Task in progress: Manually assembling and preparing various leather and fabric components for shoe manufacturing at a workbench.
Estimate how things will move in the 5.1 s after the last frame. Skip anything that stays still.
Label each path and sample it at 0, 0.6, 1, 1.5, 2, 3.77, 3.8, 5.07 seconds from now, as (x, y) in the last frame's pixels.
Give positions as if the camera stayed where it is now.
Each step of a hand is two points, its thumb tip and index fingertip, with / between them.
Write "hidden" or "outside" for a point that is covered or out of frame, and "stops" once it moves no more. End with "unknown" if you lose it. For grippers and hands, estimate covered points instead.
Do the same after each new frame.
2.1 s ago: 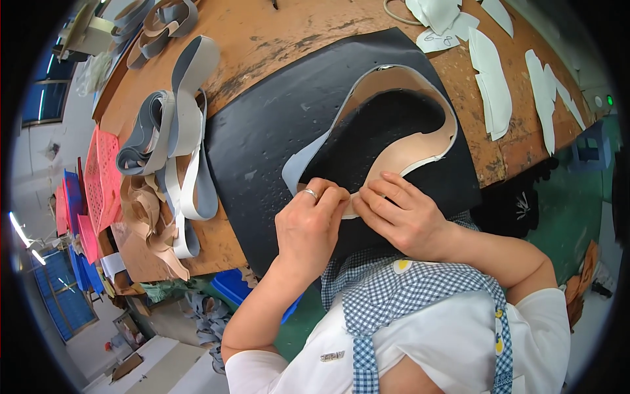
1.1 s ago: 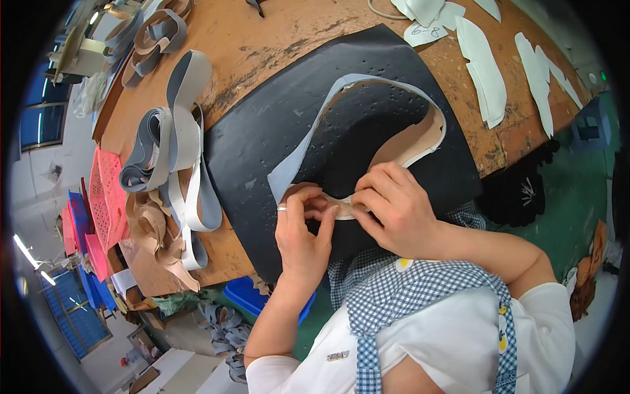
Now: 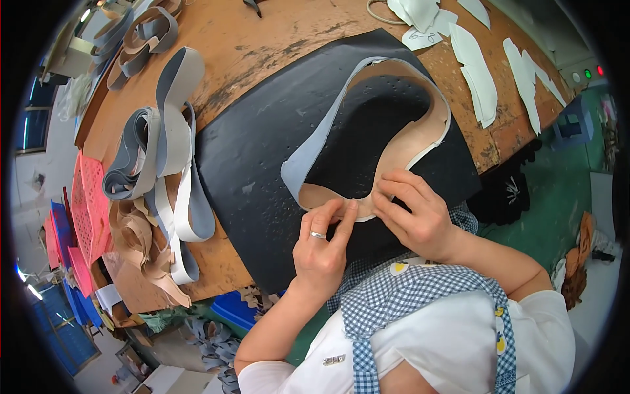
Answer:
blue-grey leather loop with tan lining: (394, 153) (394, 154) (395, 155) (392, 158) (393, 157) (299, 170) (299, 171) (308, 177)
left hand: (339, 227)/(355, 205) (338, 231)/(356, 205) (343, 235)/(355, 206) (348, 243)/(353, 217) (328, 224)/(332, 201) (329, 219)/(327, 209) (331, 220)/(327, 209) (335, 223)/(339, 212)
right hand: (384, 210)/(380, 196) (392, 217)/(376, 200) (394, 215)/(379, 196) (392, 219)/(379, 201) (383, 226)/(364, 201) (346, 202)/(345, 203) (347, 202)/(345, 203) (375, 234)/(363, 224)

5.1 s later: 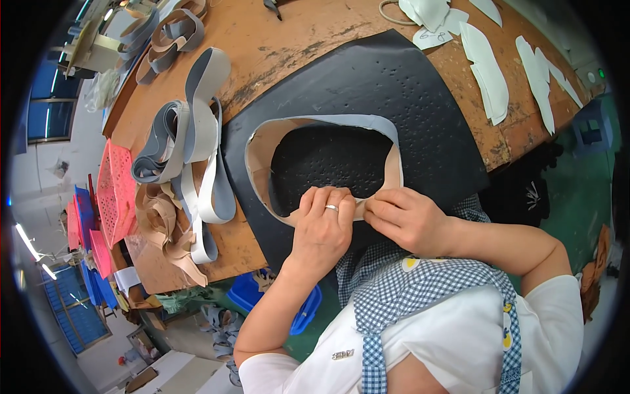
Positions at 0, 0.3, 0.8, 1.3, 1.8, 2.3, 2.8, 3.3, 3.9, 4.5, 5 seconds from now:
blue-grey leather loop with tan lining: (323, 167) (325, 167) (323, 170) (319, 175) (316, 172) (311, 169) (301, 143) (295, 138) (306, 163) (337, 144) (298, 161)
left hand: (346, 211)/(350, 201) (343, 208)/(345, 198) (347, 203)/(348, 197) (342, 202)/(334, 188) (348, 233)/(344, 198) (349, 213)/(355, 192) (337, 179)/(329, 165) (302, 150)/(314, 151) (218, 105)/(239, 108) (333, 230)/(325, 220) (313, 220)/(307, 212)
right hand: (383, 224)/(372, 213) (383, 228)/(372, 218) (381, 235)/(371, 224) (378, 237)/(372, 226) (377, 229)/(377, 218) (385, 203)/(377, 196) (356, 138)/(356, 135) (337, 107)/(337, 114) (338, 94)/(318, 94) (350, 65)/(343, 67) (322, 165)/(296, 156)

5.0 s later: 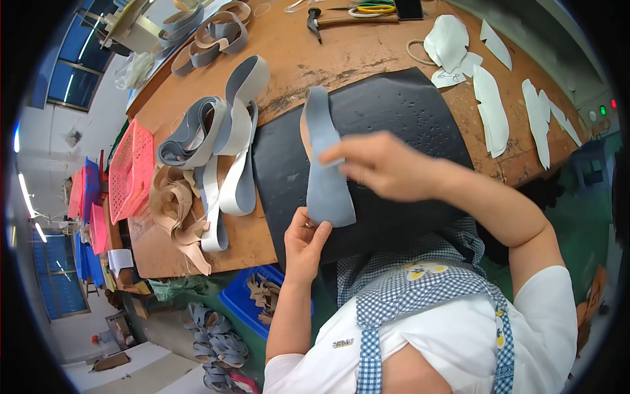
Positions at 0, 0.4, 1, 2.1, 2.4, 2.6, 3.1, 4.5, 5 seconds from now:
blue-grey leather loop with tan lining: (325, 167) (320, 163) (394, 161) (412, 189) (406, 186) (401, 181) (382, 130) (236, 17) (236, 17)
grey leather loop with off-white backing: (241, 103) (241, 103) (241, 103) (241, 103) (241, 103) (241, 103) (241, 103) (386, 172) (396, 180)
left hand: (330, 222)/(325, 214) (325, 223)/(322, 201) (334, 227)/(338, 221) (346, 228)/(357, 220) (339, 217)/(348, 211) (339, 216)/(342, 214) (347, 166)/(343, 163) (356, 134)/(353, 137) (372, 142)/(363, 146)
right hand: (348, 172)/(326, 161) (354, 242)/(345, 215) (378, 220)/(369, 207) (399, 229)/(397, 196) (404, 251)/(392, 199) (418, 253)/(406, 206) (431, 190)/(424, 183) (408, 161)/(402, 149) (410, 148)/(400, 151)

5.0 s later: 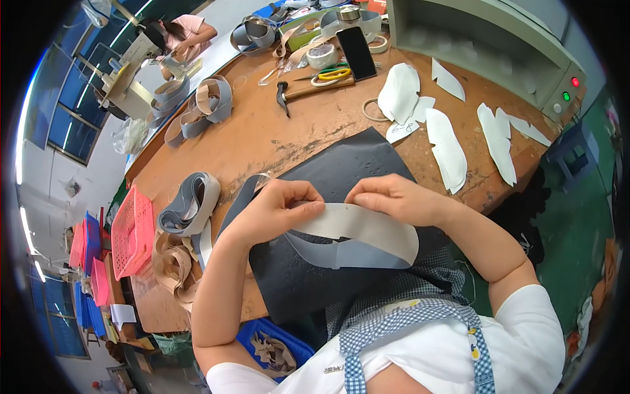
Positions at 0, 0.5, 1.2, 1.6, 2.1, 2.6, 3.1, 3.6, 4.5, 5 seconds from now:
grey leather loop with off-white backing: (352, 234) (363, 221) (336, 189) stops
small white notched reinforcement piece: (448, 80) (448, 80) (448, 80) (448, 80) (448, 80) (448, 80) (473, 42) (479, 40) (484, 43) (487, 46)
white curved reinforcement piece: hidden hidden hidden hidden hidden hidden hidden hidden (466, 46) (466, 169)
left hand: (323, 208)/(318, 212) (345, 188)/(339, 196) (293, 140)/(287, 134) outside (497, 376)/(510, 393) (416, 258)/(419, 246) (406, 252)/(407, 246) (411, 254)/(415, 243) (414, 242)/(418, 236) (448, 195)/(432, 149)
right hand: (357, 206)/(352, 210) (397, 146)/(384, 168) (414, 206)/(409, 185) (434, 203)/(430, 186) (457, 105)/(455, 91) (471, 59)/(470, 56) (475, 45)/(477, 41) (470, 51)/(478, 49) (474, 35)/(473, 34) (465, 146)/(464, 142)

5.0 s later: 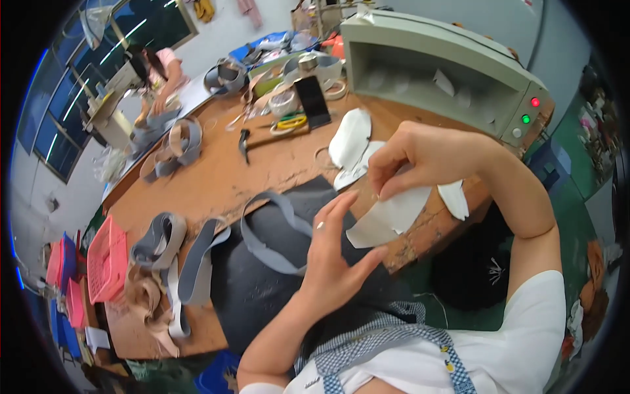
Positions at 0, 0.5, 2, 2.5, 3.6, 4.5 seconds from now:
white curved reinforcement piece: (390, 219) (351, 281) (331, 250) (323, 247) (312, 255) (312, 253)
left hand: (379, 241)/(360, 201) (346, 277)/(349, 267) (304, 258)/(313, 250) (302, 259)/(313, 252) (291, 263)/(301, 258) (296, 266)/(304, 259)
right hand: (388, 197)/(389, 193) (366, 261)/(350, 256) (332, 263)/(328, 241) (324, 255)/(321, 239) (314, 268)/(311, 255) (313, 256)/(312, 245)

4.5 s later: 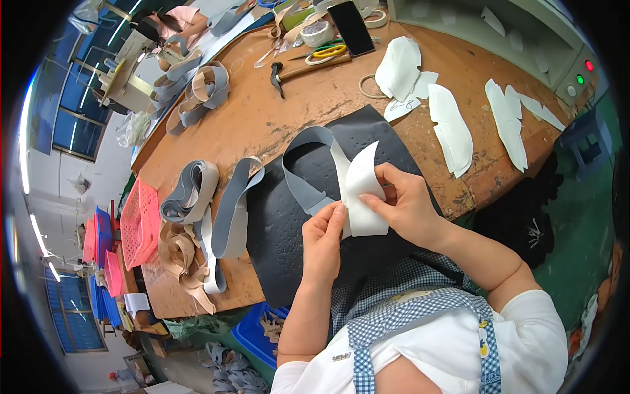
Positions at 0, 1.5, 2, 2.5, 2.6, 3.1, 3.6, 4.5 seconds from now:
grey leather loop with off-white backing: (317, 175) (311, 175) (326, 178) (339, 157) (345, 158) (355, 150) (344, 153) (373, 169)
white curved reinforcement piece: (364, 192) (351, 203) (351, 210) (351, 196) (360, 202) (360, 188) (346, 183) (380, 218)
left hand: (345, 208)/(353, 199) (354, 219)/(346, 197) (350, 237)/(346, 227) (332, 216)/(331, 220) (337, 213)/(354, 224) (346, 212)/(344, 206) (325, 185)/(332, 182) (377, 207)/(374, 197)
right hand: (366, 197)/(365, 183) (351, 190)/(354, 171) (359, 173)/(367, 142) (373, 210)/(357, 176) (380, 217)/(365, 183) (371, 181)/(381, 195) (367, 204)/(359, 196) (388, 230)/(379, 224)

